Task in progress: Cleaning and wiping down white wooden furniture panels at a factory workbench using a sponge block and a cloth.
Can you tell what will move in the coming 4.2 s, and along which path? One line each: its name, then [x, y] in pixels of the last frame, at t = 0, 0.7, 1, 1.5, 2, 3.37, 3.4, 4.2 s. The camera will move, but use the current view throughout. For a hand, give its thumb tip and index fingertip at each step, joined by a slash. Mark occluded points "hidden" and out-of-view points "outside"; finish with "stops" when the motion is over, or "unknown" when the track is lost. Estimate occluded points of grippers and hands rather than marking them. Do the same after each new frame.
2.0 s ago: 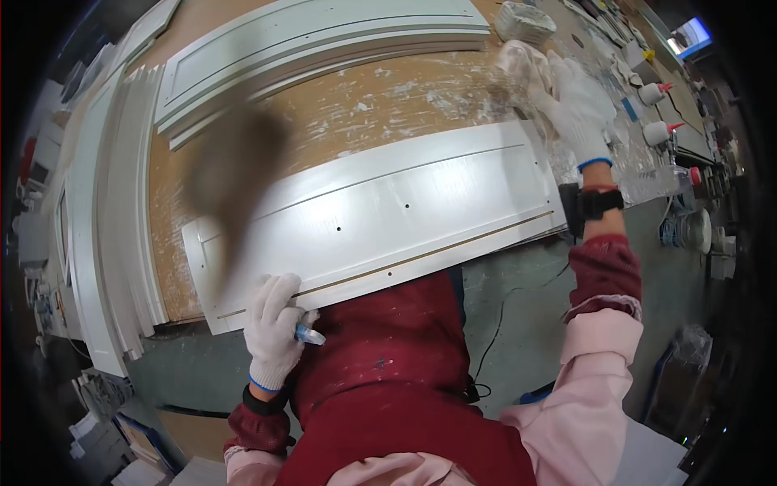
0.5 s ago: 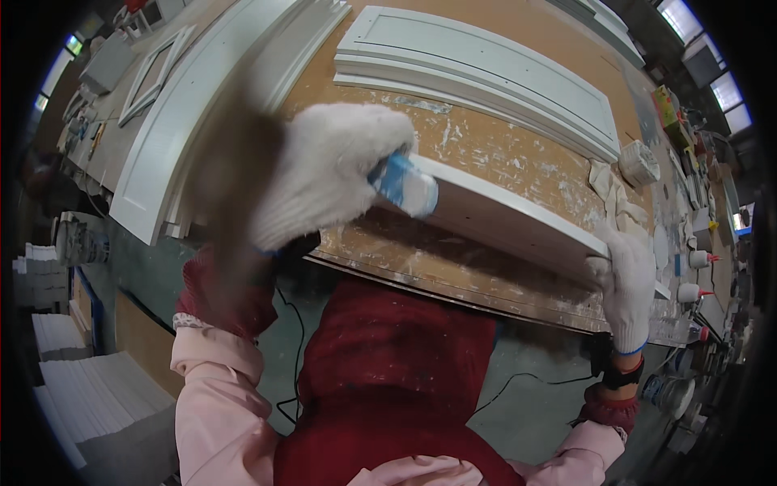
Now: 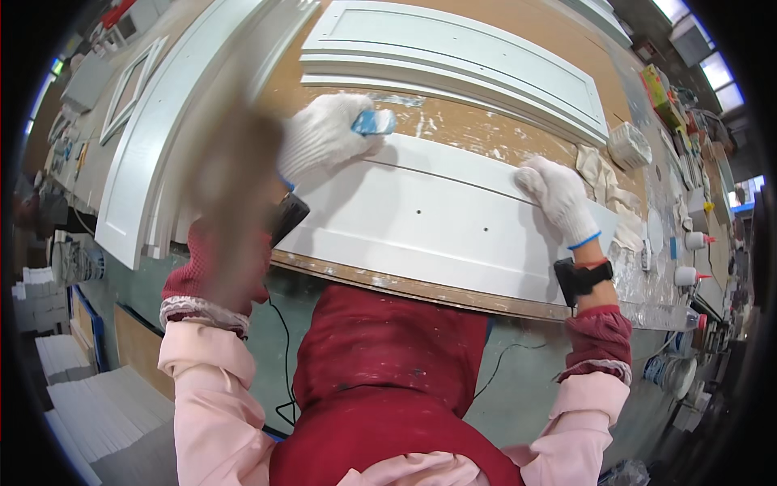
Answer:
white wooden panel with two holes: [452, 220] [446, 221] [446, 217] [443, 226] [425, 226] [437, 226] [437, 226] [443, 235]
small blue scraper: [373, 123] [310, 236] [314, 261] [279, 248] [251, 237] [580, 321] [586, 326] [584, 304]
left hand: [378, 144]/[358, 128] [333, 233]/[318, 232] [328, 245]/[311, 243] [322, 237]/[307, 246] [273, 220]/[262, 223] [455, 313]/[481, 280] [450, 308]/[479, 276] [442, 306]/[468, 268]
right hand: [520, 172]/[523, 172] [350, 302]/[346, 244] [437, 309]/[456, 252] [570, 295]/[580, 288] [408, 310]/[426, 257] [566, 321]/[568, 298] [574, 326]/[577, 305] [579, 304]/[588, 289]

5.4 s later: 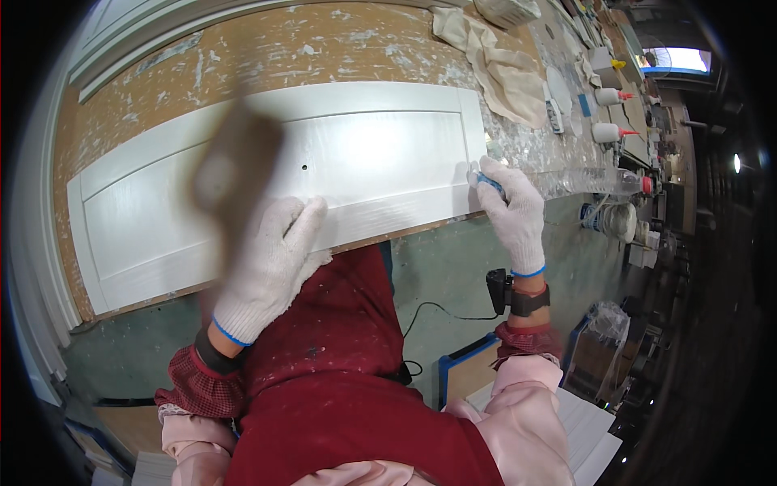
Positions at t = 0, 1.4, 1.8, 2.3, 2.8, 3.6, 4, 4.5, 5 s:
white wooden panel with two holes: [270, 181] [265, 182] [269, 185] [264, 188] [264, 189] [264, 187] [258, 196] stops
small blue scraper: [487, 182] [514, 204] [493, 122] [510, 113] [494, 236] [485, 234] [513, 158] [486, 99] [485, 99]
left hand: [316, 261]/[318, 206] [295, 270]/[300, 216] [291, 272]/[297, 217] [292, 275]/[294, 221] [289, 267]/[288, 214] [297, 275]/[296, 219] [281, 286]/[270, 231] stops
right hand: [480, 185]/[484, 161] [511, 205]/[513, 185] [491, 121]/[481, 106] [514, 118]/[504, 101] [488, 242]/[504, 220] [484, 240]/[497, 219] [509, 163]/[514, 136] [484, 101]/[482, 85] [481, 100]/[477, 87]

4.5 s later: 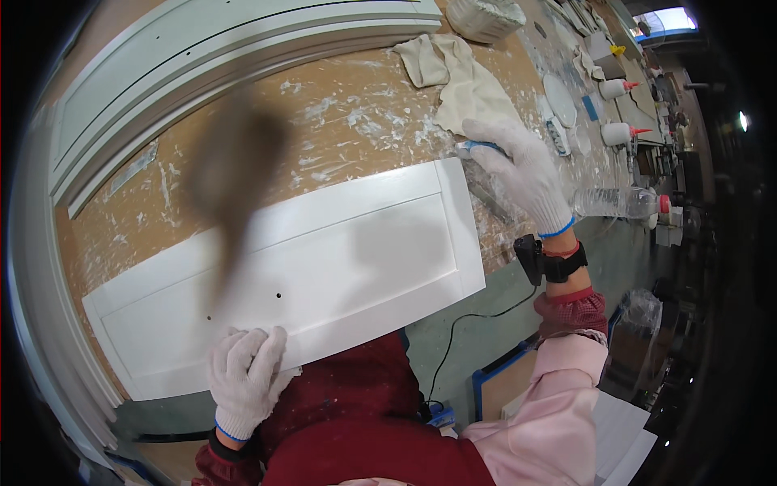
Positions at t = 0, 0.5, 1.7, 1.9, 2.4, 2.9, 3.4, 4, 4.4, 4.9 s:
small blue scraper: [478, 147] [478, 146] [457, 147] [457, 150] [468, 149] [472, 195] [462, 202] [466, 191] [466, 188] [479, 187]
right hand: [476, 152]/[472, 130] [473, 151]/[467, 131] [445, 148]/[438, 136] [446, 148]/[441, 136] [451, 149]/[447, 133] [458, 192]/[459, 169] [451, 207]/[454, 177] [452, 200]/[460, 165] [452, 199]/[461, 163] [463, 193]/[471, 160]

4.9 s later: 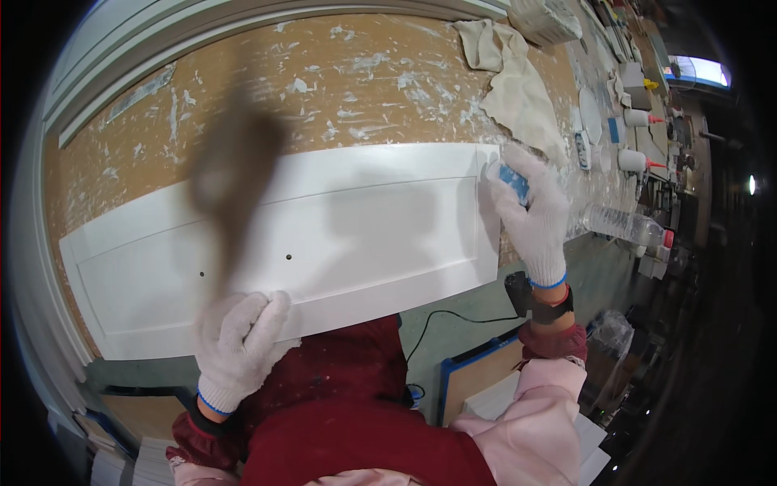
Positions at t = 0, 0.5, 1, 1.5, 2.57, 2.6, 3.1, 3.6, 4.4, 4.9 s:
white wooden panel with two holes: [257, 264] [258, 262] [257, 260] [257, 252] [242, 216] [240, 214] [247, 221] [239, 228] [239, 223] [232, 226]
small blue scraper: [510, 180] [501, 171] [519, 134] [520, 133] [105, 222] [104, 218] [111, 215] [103, 217] [108, 161] [77, 167]
left hand: [290, 340]/[275, 299] [287, 338]/[278, 298] [288, 339]/[277, 298] [290, 336]/[282, 296] [266, 298]/[260, 282] [267, 299]/[261, 284] [278, 309]/[267, 297] [272, 311]/[259, 299] [270, 312]/[259, 292] [265, 312]/[253, 301]
right hand: [493, 182]/[507, 151] [486, 173]/[497, 143] [502, 137]/[510, 116] [501, 138]/[506, 119] [111, 247]/[94, 198] [110, 244]/[95, 194] [117, 238]/[100, 190] [113, 236]/[89, 194] [104, 183]/[103, 139] [74, 197]/[84, 160]

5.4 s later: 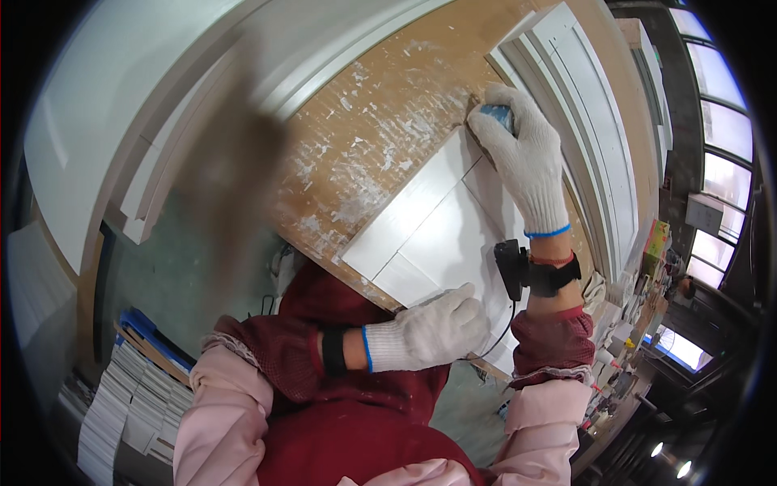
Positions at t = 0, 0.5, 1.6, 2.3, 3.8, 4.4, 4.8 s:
white wooden panel with two holes: [506, 286] [509, 286] [508, 279] [505, 281] [489, 317] [501, 320] [506, 316]
small blue scraper: [493, 115] [497, 126] [431, 290] [363, 267] [422, 265] [478, 226] [484, 200]
left hand: [462, 334]/[466, 326] [459, 336]/[469, 324] [466, 333]/[474, 319] [468, 348]/[469, 341] [380, 285]/[385, 232] [351, 262]/[374, 230] [356, 255]/[374, 225]
right hand: [477, 118]/[487, 100] [479, 125]/[489, 102] [416, 313]/[420, 252] [369, 279]/[339, 235] [389, 283]/[412, 244] [460, 238]/[474, 203] [469, 209]/[480, 182]

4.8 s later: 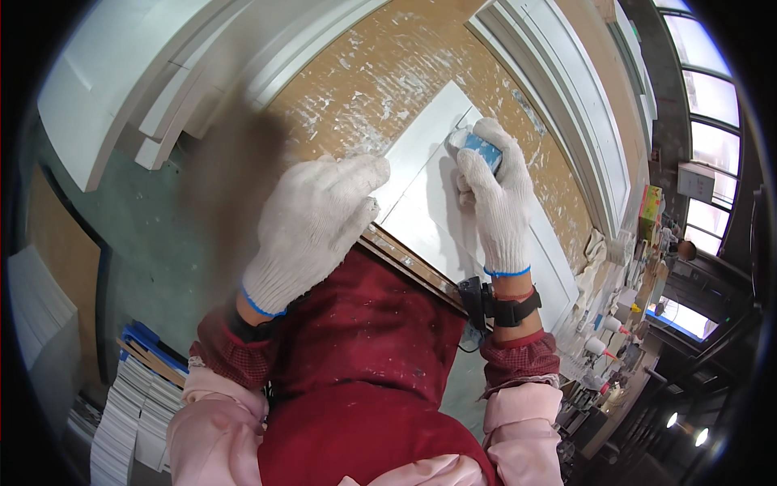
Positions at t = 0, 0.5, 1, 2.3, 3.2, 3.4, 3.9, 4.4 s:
small blue scraper: [477, 148] [470, 152] [473, 147] [440, 183] [440, 189] [436, 193] [441, 193] [429, 199]
right hand: [464, 155]/[471, 135] [459, 155]/[464, 136] [459, 153]/[461, 137] [424, 194]/[435, 161] [422, 197]/[440, 162] [414, 207]/[428, 172] [419, 204]/[433, 171] [412, 205]/[431, 173]

